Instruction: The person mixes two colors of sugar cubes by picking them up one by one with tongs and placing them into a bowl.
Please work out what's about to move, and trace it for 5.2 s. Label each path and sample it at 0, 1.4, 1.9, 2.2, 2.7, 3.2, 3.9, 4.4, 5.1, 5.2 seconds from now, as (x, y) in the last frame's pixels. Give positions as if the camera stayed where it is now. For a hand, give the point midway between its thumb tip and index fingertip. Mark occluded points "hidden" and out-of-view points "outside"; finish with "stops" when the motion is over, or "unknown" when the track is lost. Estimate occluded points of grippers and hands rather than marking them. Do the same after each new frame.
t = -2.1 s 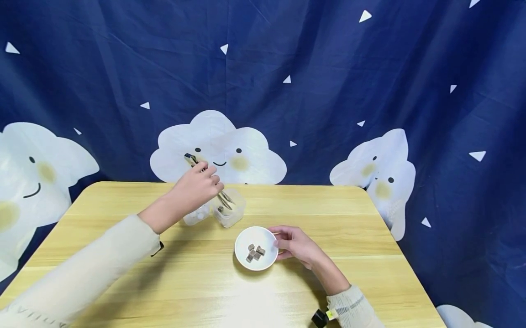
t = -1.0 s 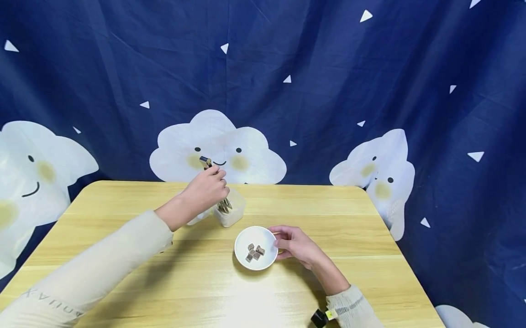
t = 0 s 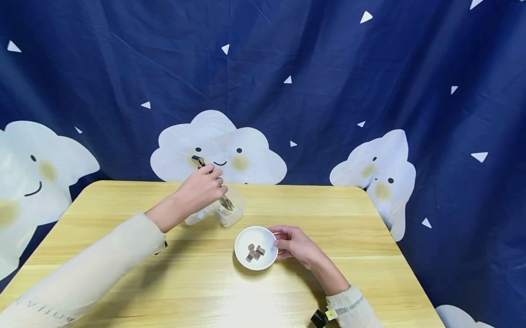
metal tongs: (213, 182) (208, 201) (215, 214) (218, 216) (211, 201) (205, 179) (217, 181) (223, 185) stops
brown sugar cube: (230, 207) (245, 221) (250, 235) (251, 242) (251, 247) stops
left hand: (215, 187) (214, 201) (219, 213) (222, 219) (216, 200) (208, 180) (216, 186) (220, 193) stops

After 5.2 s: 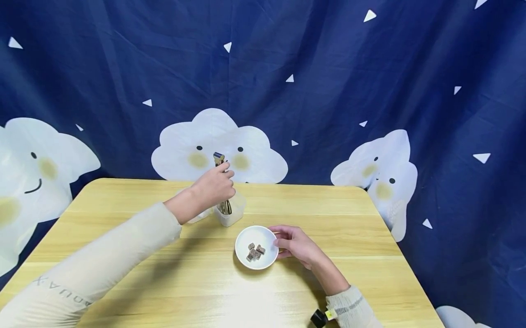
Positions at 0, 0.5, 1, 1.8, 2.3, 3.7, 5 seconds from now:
metal tongs: (223, 184) (222, 185) (220, 185) (219, 184) (216, 179) (203, 187) (215, 203)
brown sugar cube: hidden hidden hidden hidden (231, 207) (236, 207) (250, 224)
left hand: (219, 192) (217, 193) (216, 192) (217, 188) (216, 185) (204, 186) (215, 203)

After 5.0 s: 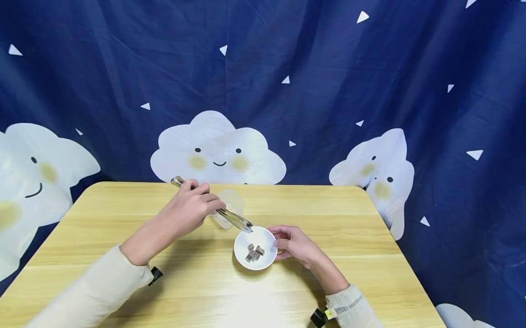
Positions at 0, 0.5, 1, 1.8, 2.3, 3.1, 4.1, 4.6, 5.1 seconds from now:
metal tongs: (213, 204) (218, 210) (218, 204) (209, 183) (206, 179) (208, 187) stops
brown sugar cube: (248, 224) (254, 231) (255, 244) stops
left hand: (213, 204) (219, 210) (220, 204) (211, 183) (209, 180) (210, 190) (212, 199) (214, 204) (210, 198)

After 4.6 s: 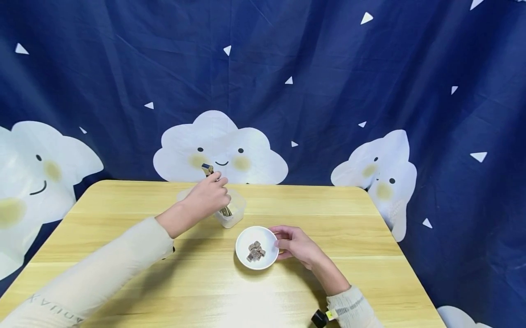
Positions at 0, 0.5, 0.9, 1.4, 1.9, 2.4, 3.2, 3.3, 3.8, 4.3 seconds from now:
metal tongs: (217, 190) (213, 189) (207, 187) (204, 182) (203, 184) (207, 190) (226, 207) (228, 209) (230, 209) (220, 195)
brown sugar cube: hidden hidden (229, 210) (233, 204) (236, 205) (244, 212) (260, 232) (262, 234) (263, 247) (263, 247)
left hand: (216, 203) (213, 197) (207, 189) (206, 184) (207, 184) (209, 188) (226, 207) (229, 209) (231, 209) (222, 194)

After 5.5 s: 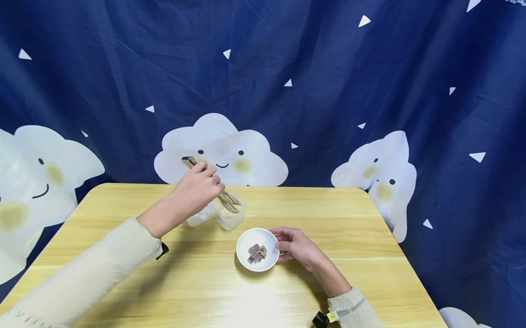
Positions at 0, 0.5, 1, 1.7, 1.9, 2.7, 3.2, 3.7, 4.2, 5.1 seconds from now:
metal tongs: (211, 184) (213, 186) (215, 188) (217, 190) (217, 190) (215, 189) (211, 187) (204, 187) (199, 192) (208, 213)
brown sugar cube: hidden hidden hidden hidden hidden hidden (232, 208) (235, 202) (238, 203) (250, 224)
left hand: (210, 186) (212, 190) (214, 195) (214, 199) (214, 199) (213, 198) (211, 191) (205, 187) (204, 194) (214, 216)

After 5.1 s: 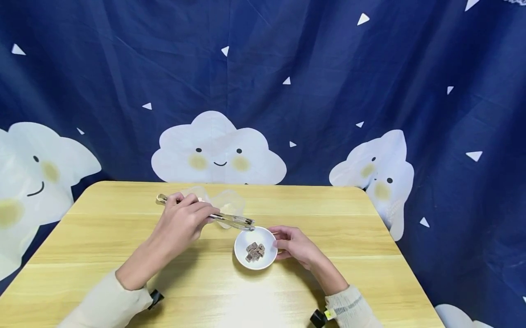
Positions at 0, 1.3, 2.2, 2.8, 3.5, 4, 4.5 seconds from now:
metal tongs: (205, 211) (214, 214) (180, 208) (158, 194) (153, 185) (159, 186) (166, 185)
brown sugar cube: (248, 222) (259, 244) stops
left hand: (212, 215) (221, 216) (189, 207) (168, 192) (157, 185) (163, 186) (168, 187)

